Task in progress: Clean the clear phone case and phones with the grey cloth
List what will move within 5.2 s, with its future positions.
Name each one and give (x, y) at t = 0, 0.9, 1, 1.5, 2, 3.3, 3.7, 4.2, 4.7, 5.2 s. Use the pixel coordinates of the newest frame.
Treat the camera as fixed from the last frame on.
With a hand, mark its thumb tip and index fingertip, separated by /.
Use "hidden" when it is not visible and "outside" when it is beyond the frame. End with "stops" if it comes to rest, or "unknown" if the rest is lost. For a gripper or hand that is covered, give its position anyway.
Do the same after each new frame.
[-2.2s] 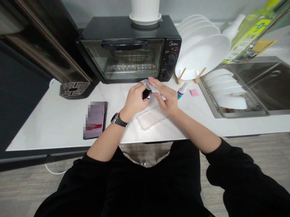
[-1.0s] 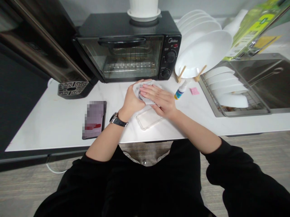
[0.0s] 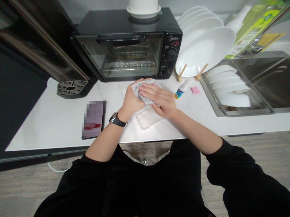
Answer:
grey cleaning cloth: (144, 91) (144, 91) (144, 90) (151, 85) (142, 91) (145, 89) (150, 84) (144, 92) (151, 84) (142, 94)
left hand: (156, 97)/(153, 83) (155, 96)/(154, 82) (156, 96)/(153, 81) (152, 92)/(149, 92) (153, 98)/(154, 83) (156, 94)/(152, 88) (154, 93)/(150, 92) (156, 99)/(153, 83) (154, 94)/(150, 93) (156, 104)/(154, 82)
right hand: (151, 106)/(137, 93) (151, 106)/(138, 92) (151, 106)/(138, 92) (156, 92)/(148, 79) (152, 107)/(142, 93) (154, 100)/(145, 84) (156, 95)/(148, 79) (153, 104)/(142, 91) (158, 94)/(149, 78) (153, 107)/(139, 95)

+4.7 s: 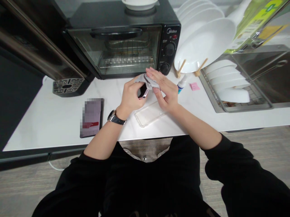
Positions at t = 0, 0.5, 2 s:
lilac smartphone: (143, 90) hidden (140, 96)
grey cleaning cloth: (148, 80) (140, 90) (143, 86)
left hand: (152, 90)/(148, 90) (155, 100)/(152, 78) (152, 94)/(149, 83)
right hand: (156, 91)/(146, 74) (151, 103)/(136, 91) (154, 99)/(139, 85)

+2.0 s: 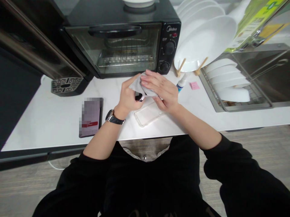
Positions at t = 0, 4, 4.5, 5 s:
grey cleaning cloth: (142, 86) (148, 77) (131, 105) (147, 80)
left hand: (151, 93)/(148, 83) (146, 83)/(149, 89) unknown
right hand: (153, 99)/(138, 85) (154, 83)/(146, 70) (140, 110)/(125, 104) (152, 87)/(141, 74)

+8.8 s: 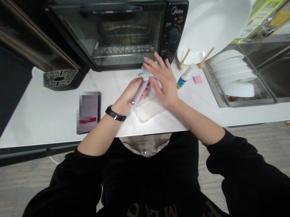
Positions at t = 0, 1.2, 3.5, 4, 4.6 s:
lilac smartphone: (142, 89) (142, 90) (139, 97) (141, 93) (142, 84)
grey cleaning cloth: (146, 73) (149, 70) (141, 87) (156, 74) (161, 65)
left hand: (146, 78)/(149, 82) (149, 77)/(149, 85) (151, 78)/(153, 80) (157, 85)/(151, 96) (154, 75)/(164, 80)
right hand: (150, 79)/(140, 67) (154, 77)/(144, 63) (148, 92)/(135, 85) (156, 80)/(149, 76) (158, 68)/(156, 75)

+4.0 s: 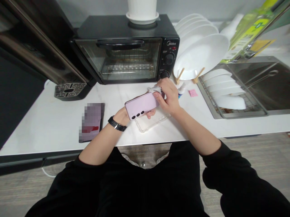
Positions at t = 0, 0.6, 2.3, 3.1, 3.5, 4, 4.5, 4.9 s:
lilac smartphone: (141, 105) (143, 97) hidden (148, 98) (148, 98) (148, 98) (147, 100) (147, 101)
grey cleaning cloth: (155, 89) (159, 82) (144, 97) (154, 90) (144, 101) (155, 90) (144, 100) (153, 96)
left hand: (156, 98)/(151, 107) (154, 91)/(162, 94) (154, 95)/(154, 89) (153, 97)/(154, 92) (159, 100)/(157, 90) (154, 97)/(153, 94) (159, 100)/(156, 90) (156, 99)/(153, 93)
right hand: (155, 94)/(149, 90) (157, 85)/(155, 89) (151, 106)/(140, 94) (162, 99)/(152, 81) (150, 112)/(137, 101) (161, 98)/(150, 79) (150, 110)/(138, 99) (158, 104)/(146, 87)

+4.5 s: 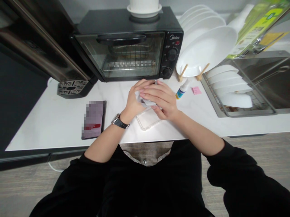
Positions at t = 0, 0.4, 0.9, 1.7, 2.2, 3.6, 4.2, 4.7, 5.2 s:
lilac smartphone: (149, 97) (148, 98) (148, 98) (149, 100) hidden (148, 104) (148, 103) (148, 102) (150, 99)
grey cleaning cloth: (145, 98) (155, 93) (153, 92) (156, 94) (146, 98) (152, 99) (147, 96) (152, 97) (154, 92)
left hand: (161, 98)/(158, 87) (158, 96)/(155, 90) (156, 96)/(153, 88) (158, 99)/(155, 95) (163, 101)/(157, 91) (164, 107)/(157, 96) (159, 96)/(157, 87) (160, 103)/(157, 91) (159, 99)/(155, 91)
right hand: (151, 108)/(139, 96) (160, 101)/(147, 84) (158, 101)/(144, 85) (163, 100)/(151, 86) (154, 109)/(142, 98) (161, 110)/(147, 99) (154, 107)/(142, 95) (162, 106)/(146, 92) (164, 99)/(149, 85)

